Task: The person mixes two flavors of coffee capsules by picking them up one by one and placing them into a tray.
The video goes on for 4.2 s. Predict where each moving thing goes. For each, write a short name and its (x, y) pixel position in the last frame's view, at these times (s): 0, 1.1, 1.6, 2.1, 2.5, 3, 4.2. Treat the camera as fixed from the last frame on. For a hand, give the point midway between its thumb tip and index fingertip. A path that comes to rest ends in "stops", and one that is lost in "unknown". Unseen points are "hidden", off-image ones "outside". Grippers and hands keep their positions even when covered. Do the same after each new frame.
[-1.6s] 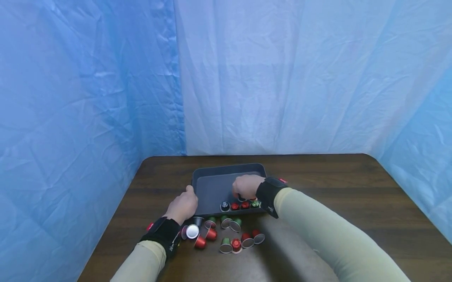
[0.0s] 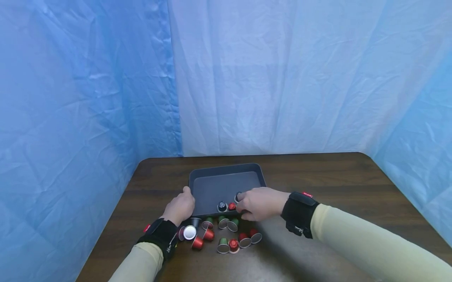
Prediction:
dark gray rectangular tray: (228, 190) (228, 190) (230, 191) (233, 192) (236, 193) (239, 194) (241, 195)
red coffee capsule: (255, 236) hidden hidden hidden (259, 232) (263, 222) (244, 194)
left hand: (189, 195) (190, 196) (191, 197) (193, 197) (196, 198) (200, 199) (202, 198)
right hand: (240, 217) (247, 240) (250, 239) (253, 241) (256, 239) (257, 227) (240, 201)

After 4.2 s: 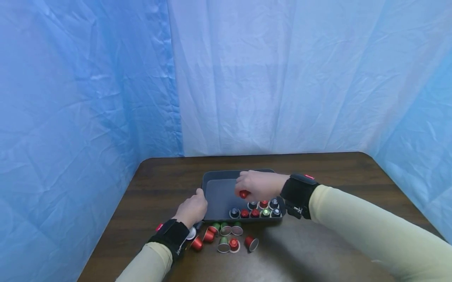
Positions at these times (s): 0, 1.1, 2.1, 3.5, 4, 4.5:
red coffee capsule: (244, 193) (241, 202) stops
right hand: (240, 201) (238, 203) (237, 202) (243, 226) (243, 237) (240, 242)

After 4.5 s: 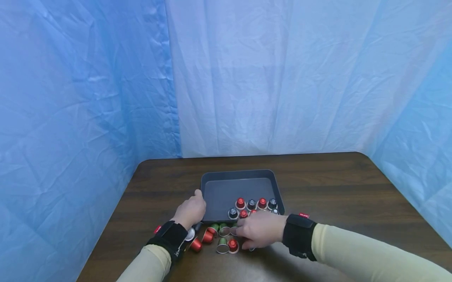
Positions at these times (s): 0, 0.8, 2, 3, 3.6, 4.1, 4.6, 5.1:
red coffee capsule: (251, 248) hidden (259, 213) (268, 189) (267, 193) stops
right hand: (238, 243) (247, 248) (254, 220) (261, 194) (262, 193) (263, 195) (262, 195) (259, 187)

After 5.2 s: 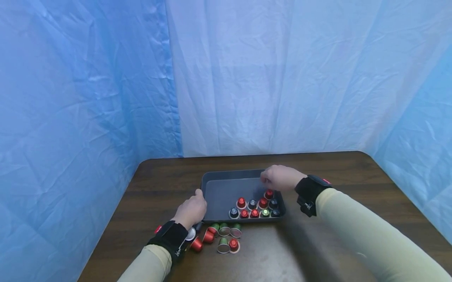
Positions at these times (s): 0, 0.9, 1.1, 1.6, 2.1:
left hand: (202, 200) (202, 200) (202, 200) (201, 197) (190, 196)
right hand: (261, 185) (276, 195) (276, 197) stops

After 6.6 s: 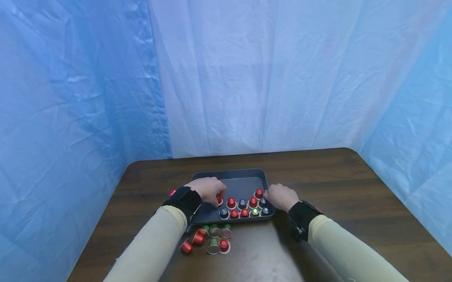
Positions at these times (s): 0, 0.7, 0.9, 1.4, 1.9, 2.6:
left hand: (219, 203) (219, 205) (219, 205) (219, 205) (218, 203) (202, 204)

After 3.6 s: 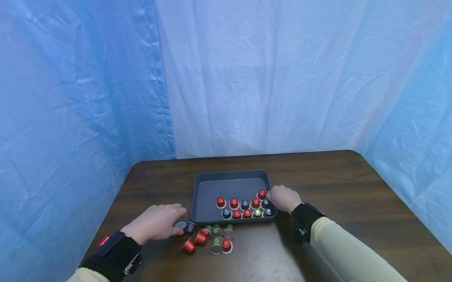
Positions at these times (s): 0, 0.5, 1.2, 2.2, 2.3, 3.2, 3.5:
red coffee capsule: (181, 227) (180, 227) (181, 227) (173, 221) (173, 218) (182, 209) (191, 206)
left hand: (183, 226) (181, 230) (183, 232) (175, 220) (174, 219) (181, 211) (190, 209)

